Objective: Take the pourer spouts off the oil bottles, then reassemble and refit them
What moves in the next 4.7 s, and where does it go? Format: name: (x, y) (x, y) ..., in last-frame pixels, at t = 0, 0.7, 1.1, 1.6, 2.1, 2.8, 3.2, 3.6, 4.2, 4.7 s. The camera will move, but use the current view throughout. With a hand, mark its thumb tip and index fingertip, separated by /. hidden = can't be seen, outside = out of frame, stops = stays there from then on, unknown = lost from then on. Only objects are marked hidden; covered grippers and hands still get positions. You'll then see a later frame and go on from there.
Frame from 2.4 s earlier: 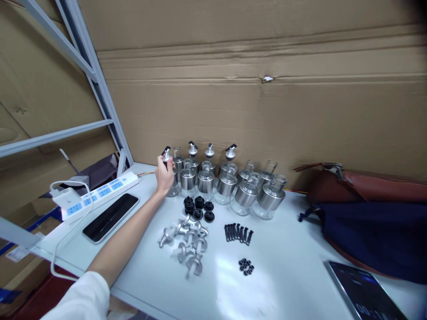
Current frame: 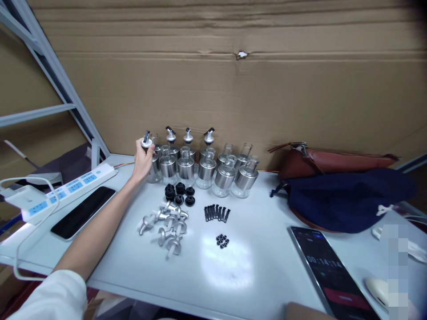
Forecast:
silver metal pourer spout: (147, 142) (138, 137) (187, 200) (196, 222) (193, 240) (201, 240) (197, 222) (196, 224) (198, 227) (199, 226)
black pourer flip lever: (146, 135) (132, 133) (199, 194) (208, 217) (206, 234) (208, 235) (231, 203) (238, 221) (230, 214) hidden
small black spout cap: hidden hidden hidden hidden hidden hidden (193, 204) (194, 205) (196, 206) (205, 208)
black ribbed pourer stopper: (146, 148) (161, 177) (178, 208) (186, 221) (183, 237) (184, 236) hidden hidden hidden (190, 223)
left hand: (153, 144)/(148, 142) (143, 140)/(144, 138) (191, 203)/(180, 207) (198, 224)/(192, 219) (205, 269)/(195, 232) (196, 248)/(194, 234) (198, 227)/(191, 215) (199, 228)/(191, 219) (200, 231)/(194, 223) (193, 228)/(201, 219)

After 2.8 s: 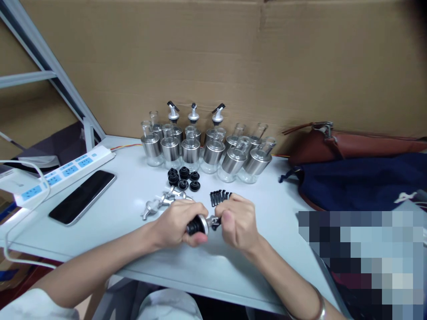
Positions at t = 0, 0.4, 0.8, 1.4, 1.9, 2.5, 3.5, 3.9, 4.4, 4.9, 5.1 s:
silver metal pourer spout: (206, 224) (201, 206) (203, 208) (204, 212) (205, 210) (213, 218) (211, 216) (216, 212) (204, 195) (196, 186) (194, 183)
black pourer flip lever: (216, 222) (239, 189) (245, 206) (237, 200) hidden hidden hidden hidden hidden hidden hidden
small black spout cap: hidden (202, 191) (203, 193) (205, 193) (214, 195) hidden hidden hidden (224, 194) (227, 208) (228, 212)
black ribbed pourer stopper: (194, 227) hidden hidden hidden (198, 211) (204, 220) (203, 218) (201, 212) (199, 204) (193, 194) (192, 192)
left hand: (210, 243)/(204, 224) (208, 216)/(201, 203) (210, 217)/(201, 208) (211, 220)/(204, 212) (201, 216)/(210, 207) (209, 225)/(214, 216) (217, 223)/(214, 217) (217, 209)/(217, 218) (203, 185)/(210, 203) (196, 180)/(201, 190) (194, 177)/(199, 188)
right hand: (224, 210)/(219, 227) (241, 183)/(242, 189) (245, 198)/(250, 211) (241, 199)/(243, 204) (215, 198)/(222, 212) (218, 198)/(237, 213) (219, 197)/(235, 215) (222, 191)/(231, 215) (226, 192)/(225, 194) (224, 211)/(228, 212) (231, 214)/(230, 215)

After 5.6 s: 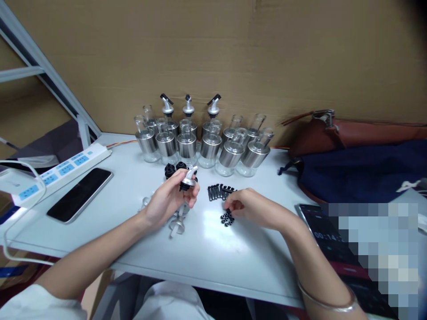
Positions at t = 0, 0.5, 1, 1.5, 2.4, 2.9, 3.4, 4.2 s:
silver metal pourer spout: (189, 178) (187, 178) (188, 177) (197, 189) (207, 207) (199, 200) (205, 199) (204, 188)
black ribbed pourer stopper: (185, 186) (183, 185) (184, 184) (189, 194) (200, 208) (193, 202) (198, 199) (167, 165)
left hand: (188, 172)/(191, 181) (187, 171)/(190, 180) (187, 172)/(190, 181) (199, 177)/(198, 194) (205, 220)/(190, 213) (195, 196)/(184, 207) (197, 185)/(188, 205) (165, 165)/(169, 160)
right hand: (237, 212)/(226, 215) (239, 213)/(227, 217) (240, 227)/(223, 216) (213, 214)/(217, 197) (205, 201)/(212, 222) (203, 201)/(200, 210) (218, 200)/(206, 202) (213, 191)/(208, 190)

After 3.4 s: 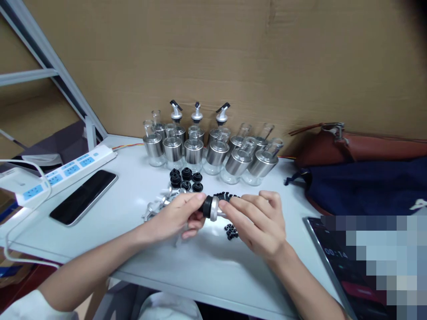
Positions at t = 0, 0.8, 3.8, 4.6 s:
silver metal pourer spout: (216, 209) (212, 197) hidden hidden
black ribbed pourer stopper: (206, 207) (172, 169) hidden (162, 180)
glass oil bottle with steel sleeve: (178, 132) (178, 132) (216, 305) (216, 271)
silver pourer spout with black stopper: (176, 114) (176, 114) (229, 245) (236, 259)
black pourer flip lever: (176, 105) (176, 105) hidden (251, 259)
left hand: (208, 194)/(197, 215) (170, 170)/(175, 165) (254, 270)/(233, 183) (241, 284)/(245, 240)
right hand: (230, 211)/(217, 212) (222, 200)/(217, 198) unknown

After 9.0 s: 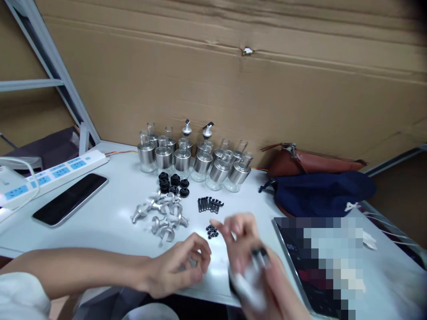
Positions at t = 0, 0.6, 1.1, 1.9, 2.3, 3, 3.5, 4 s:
silver pourer spout with black stopper: hidden (213, 208) (190, 228) (194, 248) (190, 245) (189, 269) (194, 245) (195, 238)
black pourer flip lever: hidden (213, 193) (195, 215) (195, 229) (190, 227) (201, 230) (227, 210) (221, 213)
left hand: (201, 280)/(207, 262) (198, 246)/(205, 237) (191, 231)/(188, 256) (192, 238)/(190, 270) (203, 257)/(187, 273) (201, 282)/(186, 277) (203, 264)/(192, 240) (199, 254)/(190, 235)

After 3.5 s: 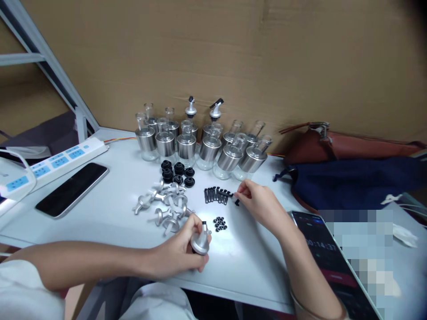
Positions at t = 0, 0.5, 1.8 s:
silver pourer spout with black stopper: (200, 242) (201, 234) (210, 233)
black pourer flip lever: (238, 201) (230, 204) (230, 207)
left hand: (210, 263)/(198, 236) (206, 252)/(196, 230) (212, 236)/(210, 231)
right hand: (236, 194)/(238, 197) (240, 207)/(234, 203) (236, 209)/(246, 219)

